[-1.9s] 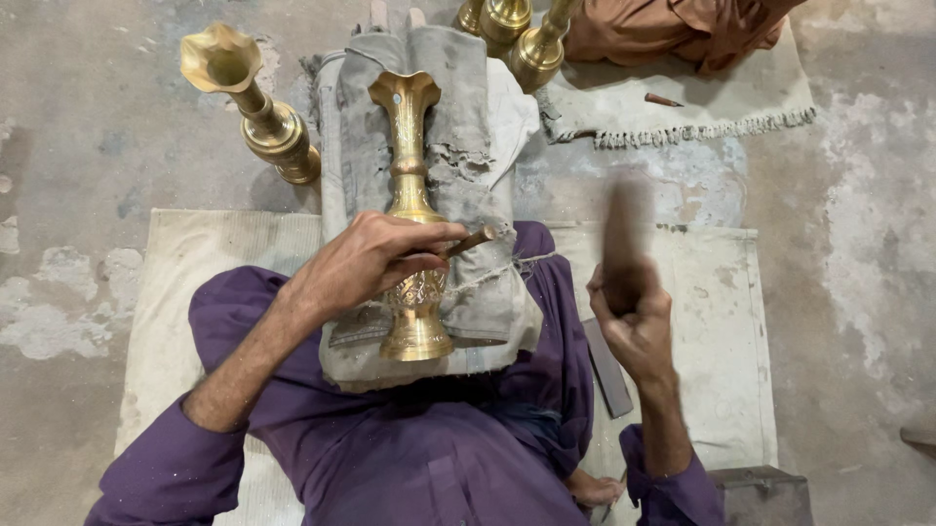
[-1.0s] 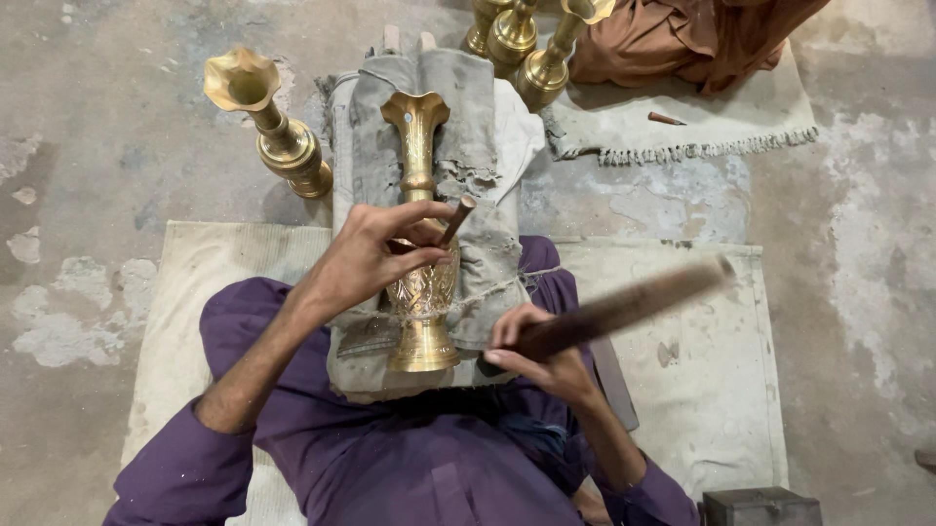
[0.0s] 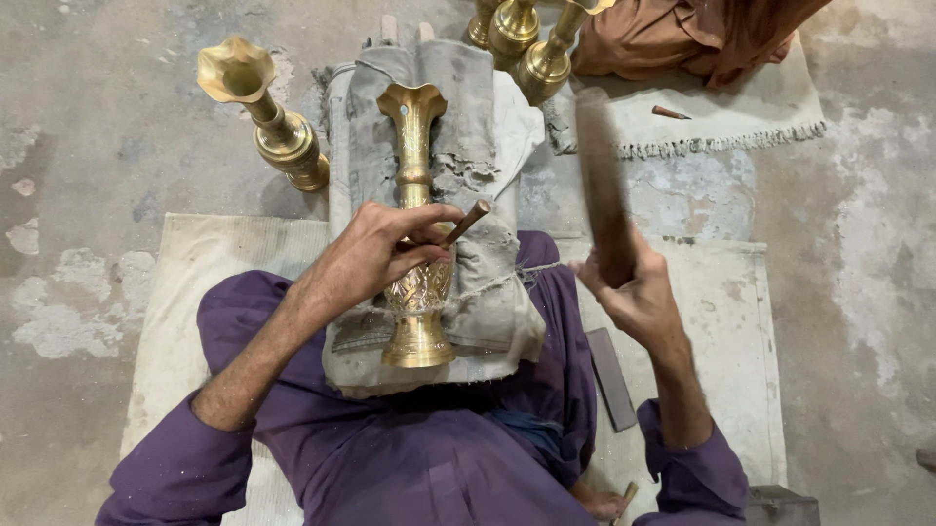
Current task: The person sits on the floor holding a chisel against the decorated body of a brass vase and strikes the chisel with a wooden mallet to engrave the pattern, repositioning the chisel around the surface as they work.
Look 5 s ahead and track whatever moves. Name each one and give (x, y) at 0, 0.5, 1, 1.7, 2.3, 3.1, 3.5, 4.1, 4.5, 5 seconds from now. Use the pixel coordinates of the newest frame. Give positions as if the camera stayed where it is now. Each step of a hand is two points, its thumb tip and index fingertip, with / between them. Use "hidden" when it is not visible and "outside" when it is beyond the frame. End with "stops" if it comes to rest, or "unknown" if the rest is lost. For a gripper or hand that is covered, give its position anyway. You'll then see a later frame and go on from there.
wooden mallet stick: (605, 197) (607, 213) (597, 224) (552, 227) (565, 216) (556, 219) (612, 197) (545, 230) (565, 221) (571, 212)
right hand: (576, 267)/(593, 233) (586, 258)/(604, 238) (579, 263)/(593, 238) (581, 265)/(588, 236) (581, 251)/(594, 229) (572, 253)/(584, 227) (575, 248)/(586, 224) (571, 259)/(582, 233) (577, 263)/(590, 227) (592, 248)/(601, 204)

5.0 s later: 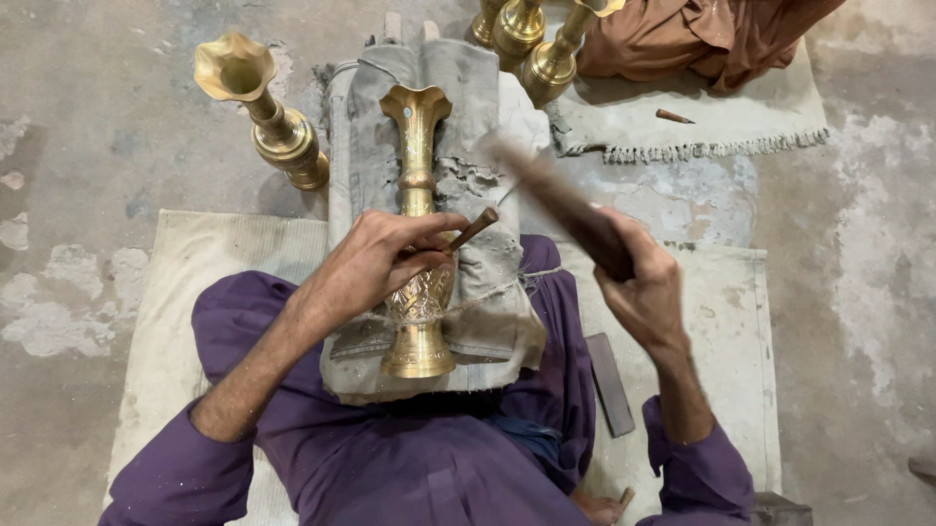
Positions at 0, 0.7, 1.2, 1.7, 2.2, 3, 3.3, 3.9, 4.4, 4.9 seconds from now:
wooden mallet stick: (573, 216) (545, 230) (576, 217) (550, 230) (553, 237) (586, 219) (610, 228) (605, 247) stops
right hand: (594, 254)/(604, 210) (588, 264)/(593, 226) (594, 263)/(613, 219) (589, 263)/(589, 225) (591, 264)/(593, 227) (596, 266)/(617, 213) (597, 264)/(608, 218) (601, 276)/(598, 233) (603, 268)/(607, 230) (609, 275)/(614, 232)

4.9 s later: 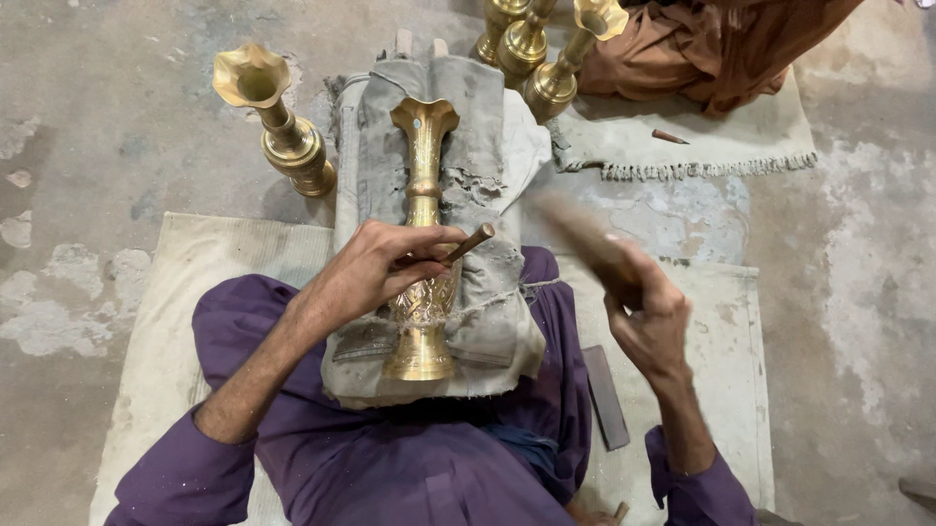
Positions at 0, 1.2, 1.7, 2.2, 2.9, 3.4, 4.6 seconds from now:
wooden mallet stick: (600, 254) (622, 241) (589, 258) (584, 264) (605, 258) (571, 271) (571, 258)
right hand: (606, 287)/(612, 245) (612, 281)/(621, 242) (620, 288)/(615, 240) (616, 288)/(608, 249) (607, 298)/(608, 255) (600, 302)/(600, 263) (603, 300)/(598, 238)

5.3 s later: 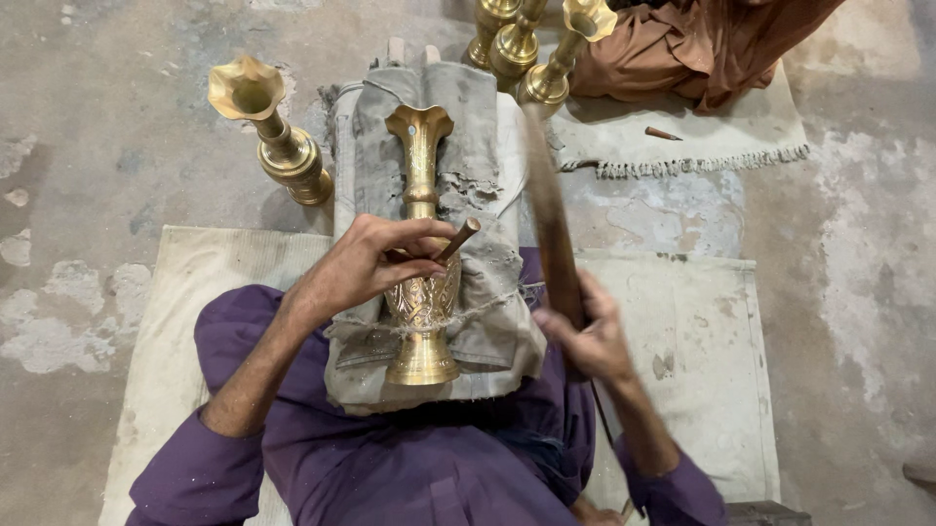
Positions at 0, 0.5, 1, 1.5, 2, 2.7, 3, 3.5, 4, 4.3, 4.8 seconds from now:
wooden mallet stick: (554, 245) (565, 240) (590, 238) (618, 208) (611, 220) (579, 243) (593, 238) (581, 247) (611, 219) (608, 256) (591, 232)
right hand: (537, 319)/(544, 285) (610, 270)/(604, 222) (606, 274)/(602, 221) (608, 271)/(615, 212) (604, 269)/(613, 216) (614, 270)/(607, 221) (608, 275)/(616, 225) (610, 277)/(605, 227) (597, 276)/(613, 218) (594, 276)/(593, 233) (601, 275)/(615, 226)

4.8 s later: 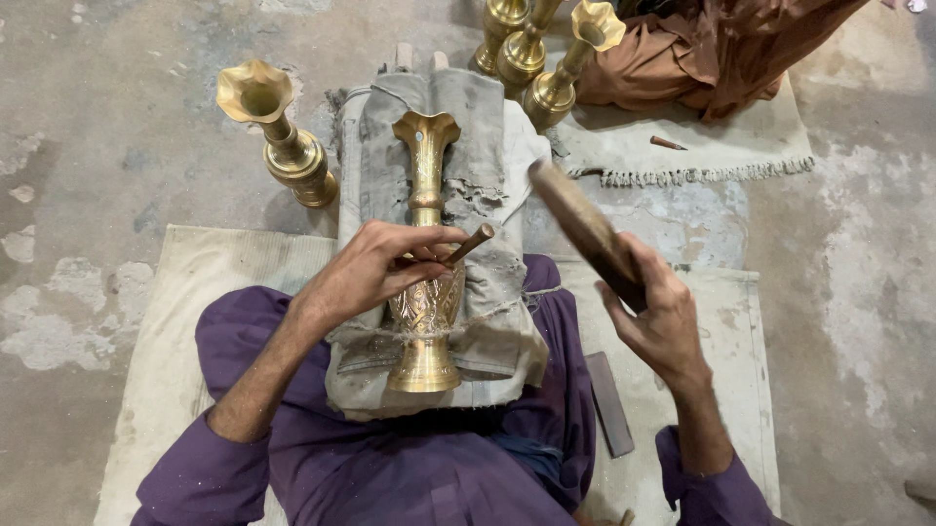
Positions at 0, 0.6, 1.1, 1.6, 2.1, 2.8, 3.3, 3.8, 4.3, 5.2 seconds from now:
wooden mallet stick: (595, 241) (578, 257) (583, 260) (573, 261) (630, 241) (584, 259) (586, 261) (585, 259) (628, 239) (592, 251)
right hand: (605, 284)/(620, 236) (612, 286)/(603, 237) (612, 288)/(612, 245) (606, 282)/(603, 242) (612, 281)/(620, 237) (612, 284)/(606, 239) (621, 281)/(610, 241) (611, 289)/(606, 247) (610, 281)/(617, 251) (601, 294)/(606, 255)

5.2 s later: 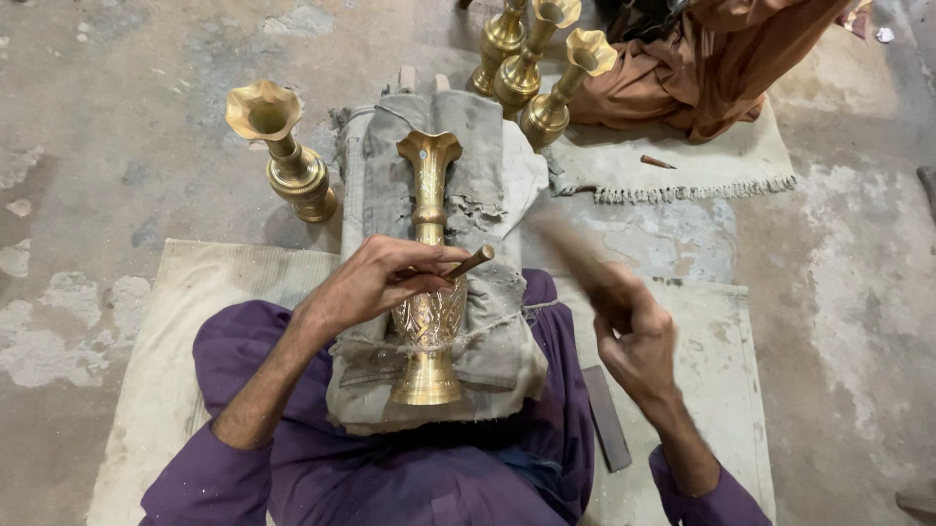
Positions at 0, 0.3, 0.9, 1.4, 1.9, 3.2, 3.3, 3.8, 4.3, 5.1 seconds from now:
small metal chisel: (467, 264) (441, 232) (457, 237) stops
wooden mallet stick: (588, 266) (577, 286) (558, 254) (559, 229) (567, 248) (569, 248) (574, 235) (574, 245) (563, 241) (580, 240)
left hand: (439, 290)/(470, 251) (430, 261)/(445, 225) (444, 270)/(454, 228) stops
right hand: (598, 308)/(602, 269) (588, 322)/(587, 283) (546, 328)/(553, 293) (583, 281)/(596, 226) (602, 274)/(592, 225) (605, 270)/(596, 225) (605, 263)/(601, 217) (609, 269)/(597, 224) (598, 263)/(589, 222) (595, 260)/(586, 221)

